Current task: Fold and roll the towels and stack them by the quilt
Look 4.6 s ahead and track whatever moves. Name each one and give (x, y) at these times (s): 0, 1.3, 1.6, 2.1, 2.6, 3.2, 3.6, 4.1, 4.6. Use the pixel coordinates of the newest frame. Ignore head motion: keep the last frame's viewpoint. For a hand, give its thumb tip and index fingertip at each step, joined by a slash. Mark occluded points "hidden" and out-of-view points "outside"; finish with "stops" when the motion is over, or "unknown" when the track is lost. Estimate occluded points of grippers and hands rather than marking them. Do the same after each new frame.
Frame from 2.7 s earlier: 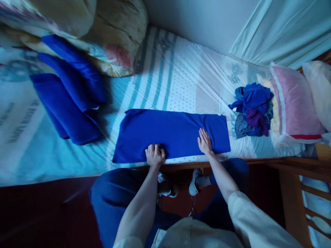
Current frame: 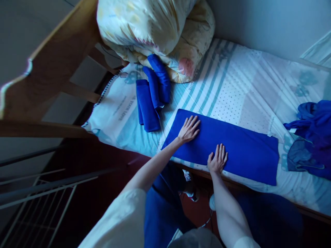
blue towel: (218, 145) (218, 145) (218, 145) (218, 145) (218, 145) (218, 145) (218, 145) (218, 145) (225, 147)
left hand: (196, 127)/(197, 117) (201, 144)/(202, 132) (201, 144)/(202, 132) (201, 144)/(202, 133) (201, 144)/(202, 132) (201, 144)/(201, 132) (201, 144)/(201, 133) (222, 135)/(224, 130) (230, 126)/(231, 125)
right hand: (212, 153)/(217, 144) (229, 140)/(231, 131) (252, 141)/(254, 133) (267, 140)/(273, 135) (242, 151)/(243, 148) (213, 160)/(213, 168) (213, 162)/(215, 173) (212, 163)/(215, 174) (215, 162)/(215, 174)

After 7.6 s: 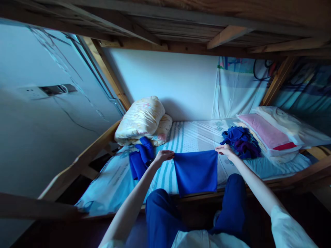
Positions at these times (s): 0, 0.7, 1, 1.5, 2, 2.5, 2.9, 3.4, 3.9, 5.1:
blue towel: (196, 172) (194, 156) (195, 165) (195, 165) (195, 170) (195, 170) (195, 170) (195, 170) (194, 169) (195, 167)
left hand: (175, 152)/(173, 152) (176, 165)/(177, 164) (180, 180)/(181, 180) (178, 182)/(178, 183) (180, 190)/(180, 190) (181, 173)/(180, 174) (182, 160)/(182, 161) (182, 156)/(181, 157) (180, 155)/(180, 154) (180, 177)/(180, 177)
right hand: (213, 149)/(215, 149) (209, 161)/(209, 160) (209, 175)/(209, 176) (209, 175)/(211, 174) (212, 184)/(212, 183) (208, 174)/(207, 173) (205, 161)/(204, 160) (204, 155)/(203, 153) (204, 154)/(203, 152) (203, 152)/(203, 152)

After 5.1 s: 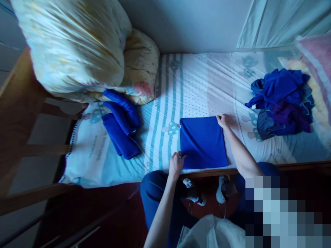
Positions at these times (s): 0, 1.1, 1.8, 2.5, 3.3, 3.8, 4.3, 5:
left hand: (183, 155)/(183, 154) (178, 167)/(181, 169) (191, 125)/(187, 117) (189, 132)/(185, 123) (188, 132)/(184, 122) (188, 131)/(184, 123) (190, 148)/(187, 138) (187, 173)/(184, 163)
right hand: (216, 116)/(216, 117) (216, 116)/(216, 115) (215, 115)/(216, 116) (216, 116)/(217, 117) (209, 123)/(212, 114) (216, 152)/(218, 142) (216, 152)/(217, 142) (223, 166)/(222, 159)

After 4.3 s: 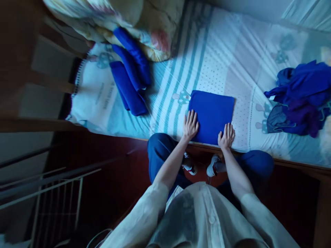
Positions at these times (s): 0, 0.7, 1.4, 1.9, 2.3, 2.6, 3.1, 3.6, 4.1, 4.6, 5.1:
left hand: (198, 121)/(196, 112) (190, 143)/(189, 134) (189, 143)/(189, 135) (185, 145)/(185, 138) (184, 146)/(186, 139) (182, 147)/(185, 141) (183, 140)/(184, 138) (185, 133)/(183, 132) (184, 133)/(184, 133) (185, 133)/(184, 133) (185, 136)/(183, 131)
right hand: (221, 133)/(225, 123) (224, 146)/(224, 140) (225, 148)/(224, 141) (226, 150)/(226, 146) (223, 149)/(224, 144) (224, 149)/(224, 147) (227, 145)/(227, 141) (228, 138)/(229, 138) (225, 137)/(226, 139) (225, 137)/(225, 139) (227, 140)/(228, 137)

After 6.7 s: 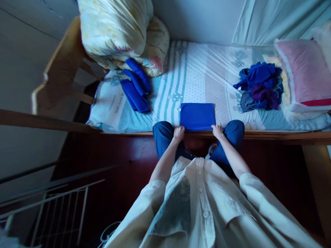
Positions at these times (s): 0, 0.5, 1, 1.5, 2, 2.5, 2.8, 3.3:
left hand: (182, 131)/(184, 128) (182, 131)/(185, 129) (181, 124)/(182, 122) (179, 123)/(180, 122) (179, 124)/(180, 124) (180, 123)/(180, 121) (185, 126)/(185, 120) (183, 129)/(185, 120)
right hand: (214, 128)/(210, 127) (214, 128)/(210, 126) (214, 124)/(212, 121) (214, 123)/(214, 124) (214, 123)/(213, 124) (214, 123)/(214, 122) (210, 123)/(210, 119) (211, 127)/(208, 121)

